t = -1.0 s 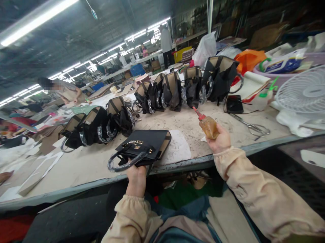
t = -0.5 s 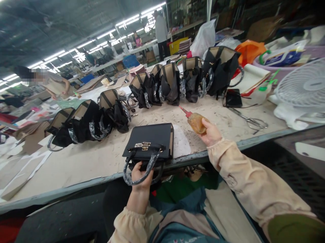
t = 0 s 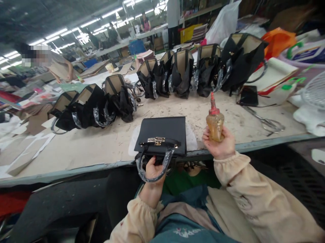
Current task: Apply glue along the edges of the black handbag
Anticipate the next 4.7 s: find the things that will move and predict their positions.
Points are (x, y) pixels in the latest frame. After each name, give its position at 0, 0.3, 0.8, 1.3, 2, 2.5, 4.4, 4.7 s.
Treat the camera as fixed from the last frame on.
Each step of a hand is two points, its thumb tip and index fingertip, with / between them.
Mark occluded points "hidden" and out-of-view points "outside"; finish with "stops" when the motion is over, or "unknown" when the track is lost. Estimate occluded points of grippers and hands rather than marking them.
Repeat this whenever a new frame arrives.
black handbag with gold clasp: (161, 138) (154, 136) (151, 134) (152, 136) (156, 135) (158, 136) (154, 140) (160, 137)
amber glue bottle with red nozzle: (215, 125) (209, 120) (196, 123) stops
left hand: (156, 156)/(155, 150) (150, 152)/(149, 145) (151, 151)/(150, 145) (148, 152)/(149, 146) (157, 154)/(160, 152) (165, 154)/(171, 152) (164, 154)/(168, 150) unknown
right hand: (220, 124)/(215, 124) (213, 121)/(214, 119) (194, 128)/(201, 125) (198, 133)/(205, 129) (163, 156)/(163, 149) (164, 152)/(167, 148) (165, 166)/(165, 167) (169, 158)/(173, 160)

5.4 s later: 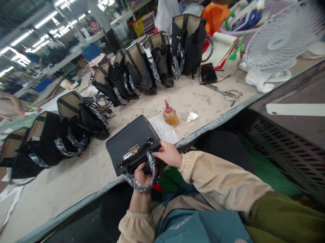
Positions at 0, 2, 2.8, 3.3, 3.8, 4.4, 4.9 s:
black handbag with gold clasp: (133, 147) (118, 147) (115, 147) (116, 147) (117, 147) stops
amber glue bottle with red nozzle: (171, 115) hidden (175, 120) (179, 121) (171, 128) (158, 139) (156, 142)
left hand: (148, 161)/(149, 158) (118, 162)/(118, 164) (119, 160)/(118, 160) (120, 160)/(120, 160) stops

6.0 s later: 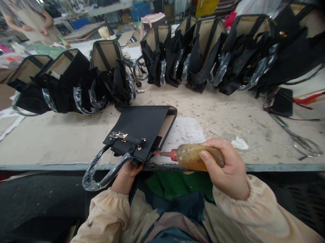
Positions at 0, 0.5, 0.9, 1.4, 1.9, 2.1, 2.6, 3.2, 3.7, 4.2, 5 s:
amber glue bottle with red nozzle: (198, 157) (199, 153) (200, 147) (202, 140) (204, 148) (199, 152) (199, 152) (201, 146) (203, 135) (201, 127) (202, 128)
right hand: (202, 153)/(202, 149) (202, 150)/(203, 146) (203, 144)/(204, 140) (207, 137)/(207, 134) (208, 142)/(210, 139) (204, 146)/(205, 142) (203, 146)/(203, 143) (207, 141)/(207, 139) (208, 131)/(208, 129) (206, 124)/(206, 122) (208, 124)/(208, 122)

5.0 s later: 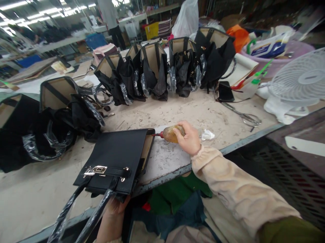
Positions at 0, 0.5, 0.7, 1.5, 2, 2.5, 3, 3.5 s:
black handbag with gold clasp: (116, 161) (117, 161) (110, 168) (104, 170) (114, 156) (122, 154) (128, 146) (140, 138)
amber glue bottle with red nozzle: (172, 134) (172, 134) (172, 138) (174, 155) (175, 157) (171, 159) (182, 149) (192, 145)
left hand: (113, 182)/(113, 177) (117, 179)/(114, 178) (112, 192)/(107, 191) (90, 187)/(84, 188) (99, 164)/(95, 164) (106, 162)/(102, 161) (115, 153)/(108, 152) (124, 145)/(119, 143)
right hand: (175, 129)/(175, 127) (174, 130)/(175, 128) (174, 133)/(175, 130) (177, 149)/(175, 145) (177, 149)/(176, 146) (172, 152)/(170, 150) (185, 143)/(184, 141) (193, 140)/(193, 137)

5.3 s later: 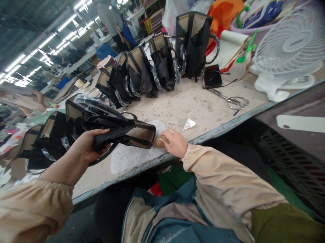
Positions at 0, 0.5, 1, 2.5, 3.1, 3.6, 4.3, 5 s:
black handbag with gold clasp: (122, 131) (123, 129) (124, 128) (131, 123) (131, 123) (132, 127) (132, 124) (133, 122)
amber glue bottle with red nozzle: (161, 140) (162, 139) (163, 137) (167, 131) (165, 129) (163, 131) (163, 124) (164, 124)
left hand: (110, 132)/(109, 133) (111, 130)/(112, 130) (113, 126)/(114, 127) (121, 117)/(121, 117) (123, 113)/(123, 115) (124, 111)/(122, 116) (124, 111)/(123, 114) (125, 110)/(125, 112)
right hand: (161, 139)/(160, 138) (162, 138)/(162, 135) (164, 135)/(163, 134) (168, 129)/(167, 127) (168, 131)/(165, 129) (170, 132)/(165, 132) (170, 125)/(164, 122) (171, 127)/(164, 124)

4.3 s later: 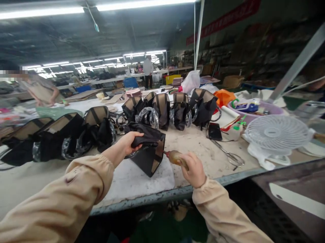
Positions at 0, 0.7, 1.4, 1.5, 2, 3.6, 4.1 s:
amber glue bottle with red nozzle: (176, 158) (175, 158) (172, 162) (174, 160) (175, 162) (178, 148) (177, 153)
right hand: (182, 162)/(179, 157) (181, 163)/(175, 158) (179, 166)/(173, 164) (180, 165)/(174, 161) (178, 164)/(174, 161) (185, 155)/(180, 150) (182, 155)/(177, 153)

